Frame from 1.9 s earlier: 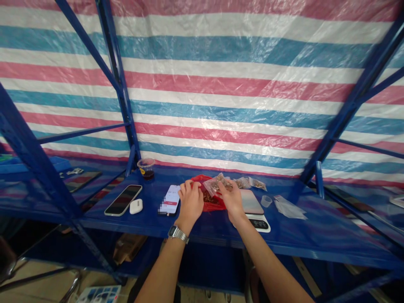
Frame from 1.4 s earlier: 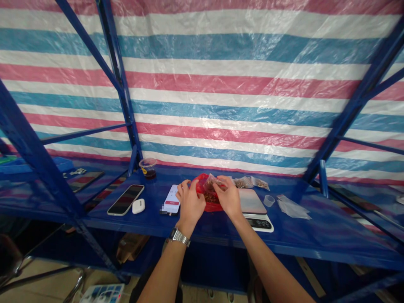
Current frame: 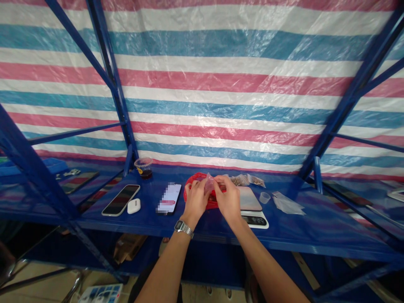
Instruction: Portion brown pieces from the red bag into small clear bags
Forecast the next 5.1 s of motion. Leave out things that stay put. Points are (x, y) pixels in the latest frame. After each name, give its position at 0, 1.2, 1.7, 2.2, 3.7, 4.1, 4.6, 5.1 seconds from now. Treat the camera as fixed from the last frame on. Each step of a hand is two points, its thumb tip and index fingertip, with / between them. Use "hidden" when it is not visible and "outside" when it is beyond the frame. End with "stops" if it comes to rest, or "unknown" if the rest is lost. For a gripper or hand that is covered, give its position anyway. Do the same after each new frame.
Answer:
small clear zip bag: (209, 184) (279, 200) hidden hidden hidden hidden hidden hidden
small clear zip bag: (256, 180) (256, 180) (248, 175) (242, 164) (206, 185) (208, 179) stops
left hand: (209, 191)/(209, 179) (199, 184)/(199, 173) (203, 186)/(205, 177) (207, 186)/(211, 180) (202, 181)/(207, 183) (209, 195)/(206, 177) (208, 191)/(206, 176) (206, 188)/(208, 172)
right hand: (214, 180)/(213, 179) (283, 201)/(278, 198) (246, 176)/(249, 178) (250, 161)/(251, 165) (216, 177)/(214, 181) (208, 177)/(211, 175) (208, 179)/(208, 174) (213, 178)/(210, 174)

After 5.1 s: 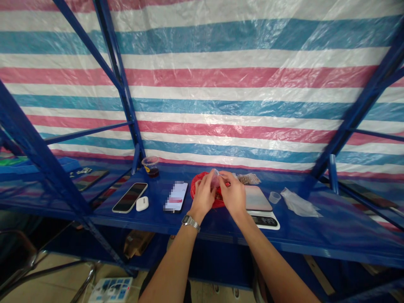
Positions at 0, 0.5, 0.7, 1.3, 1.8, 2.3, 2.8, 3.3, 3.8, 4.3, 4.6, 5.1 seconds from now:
red plastic bag of brown pieces: (213, 194) (213, 194) (213, 194) (214, 190) (217, 191) (219, 190) (205, 187) stops
small clear zip bag: (215, 178) (219, 179) (222, 178) (296, 195) hidden hidden hidden hidden hidden hidden hidden hidden
small clear zip bag: (248, 178) (248, 178) (248, 178) (248, 178) (248, 178) (241, 181) (228, 187) (228, 193) (227, 190) (223, 187) (221, 181) (219, 178)
left hand: (213, 187)/(214, 170) (212, 186)/(214, 171) (213, 187)/(215, 170) (204, 184)/(204, 169) (207, 184)/(208, 170) (211, 185)/(215, 172) (228, 184)/(228, 182) (226, 185)/(225, 194) (227, 185)/(226, 192) (220, 188)/(217, 194) (212, 180)/(212, 186) (211, 185)/(212, 188)
right hand: (220, 177)/(217, 173) (224, 178)/(224, 175) (232, 177)/(229, 174) (305, 203)/(304, 189) (289, 189)/(282, 183) unknown

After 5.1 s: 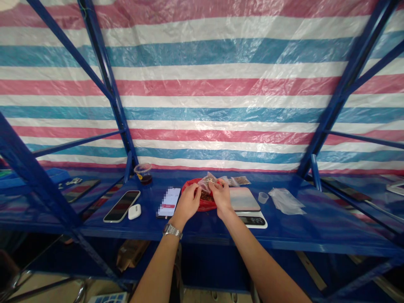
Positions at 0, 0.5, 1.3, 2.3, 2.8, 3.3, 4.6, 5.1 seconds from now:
red plastic bag of brown pieces: (204, 199) (198, 194) (200, 196) (204, 198) (206, 196) (207, 199) (207, 196) (208, 196)
small clear zip bag: (208, 183) (206, 182) (201, 186) (203, 184) (200, 180) (204, 182) hidden hidden
small clear zip bag: (241, 180) (241, 180) (241, 180) (241, 180) (241, 180) (241, 180) (241, 180) (231, 181)
left hand: (202, 189)/(203, 193) (185, 201)/(196, 202) (205, 194)/(200, 183) (203, 189)/(202, 183) (202, 185)/(200, 182) (205, 187)/(205, 182) (192, 188)/(194, 177) (195, 190)/(202, 183)
right hand: (210, 181)/(218, 179) (206, 186)/(209, 177) (205, 184)/(206, 187) (210, 185)/(211, 185) (222, 185)/(215, 180) (216, 182)/(215, 176) unknown

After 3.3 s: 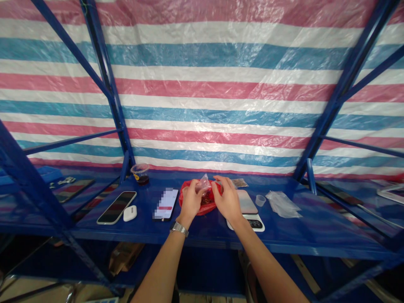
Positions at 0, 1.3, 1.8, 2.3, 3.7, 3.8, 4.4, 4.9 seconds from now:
red plastic bag of brown pieces: (205, 201) (205, 198) (206, 198) (207, 196) (196, 194) (196, 194) (196, 194) (198, 197)
small clear zip bag: (239, 183) (239, 183) (229, 183) (229, 185) (213, 186) (212, 187) (208, 183) (207, 184)
left hand: (204, 189)/(203, 184) (190, 190)/(193, 178) (194, 192)/(201, 184) (198, 192)/(205, 188) (209, 191)/(214, 193) (206, 190)/(210, 192) (202, 185)/(205, 186) (208, 198)/(204, 181)

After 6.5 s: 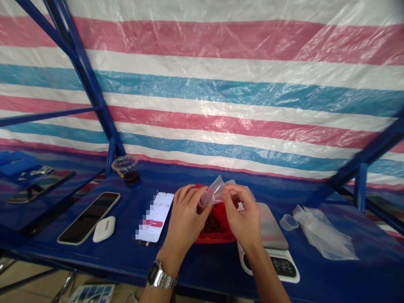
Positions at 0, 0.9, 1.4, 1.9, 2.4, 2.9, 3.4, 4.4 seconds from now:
red plastic bag of brown pieces: (213, 224) (215, 215) (210, 217) (195, 209) (195, 209) (195, 209) (201, 216) (199, 218)
small clear zip bag: (213, 193) (309, 212) hidden hidden hidden hidden hidden hidden
small clear zip bag: hidden (231, 187) (227, 187) (221, 195) (216, 197) (208, 208) (216, 206) (205, 201)
left hand: (209, 203)/(209, 188) (200, 207)/(207, 205) (192, 205)/(201, 203) (215, 208)/(219, 200) (204, 204)/(207, 204) (193, 202)/(196, 201) (185, 217)/(187, 200) (185, 208)/(185, 196)
right hand: (225, 191)/(223, 191) (308, 207)/(297, 199) (230, 179)/(237, 186) (215, 202)/(214, 204) (213, 205)/(208, 208) (222, 197)/(221, 194) (217, 196)/(212, 191) (212, 190)/(205, 185)

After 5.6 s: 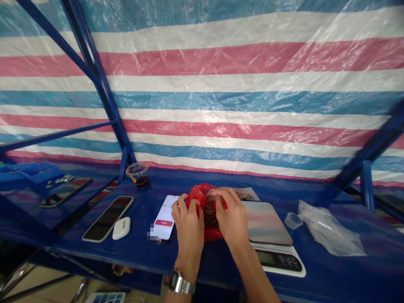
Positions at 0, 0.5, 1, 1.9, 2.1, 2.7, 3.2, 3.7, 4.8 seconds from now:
red plastic bag of brown pieces: (207, 212) (211, 216) (210, 217) (214, 219) (214, 219) (218, 219) (213, 214) stops
small clear zip bag: (213, 198) (210, 195) (208, 197) (210, 194) (211, 194) (216, 192) (326, 224) hidden hidden
left hand: (194, 206)/(198, 204) (202, 205)/(200, 190) (208, 204)/(204, 190) (211, 202)/(208, 189) (211, 201)/(207, 187) (213, 203)/(209, 185) (194, 206)/(183, 195) (187, 206)/(189, 195) (202, 197)/(205, 202)
right hand: (220, 197)/(210, 196) (217, 192)/(211, 190) (213, 193)/(207, 189) (217, 193)/(209, 190) (217, 195)/(209, 187) (228, 191)/(223, 187) (339, 222)/(337, 214) (231, 214)/(226, 208) (224, 212)/(209, 205)

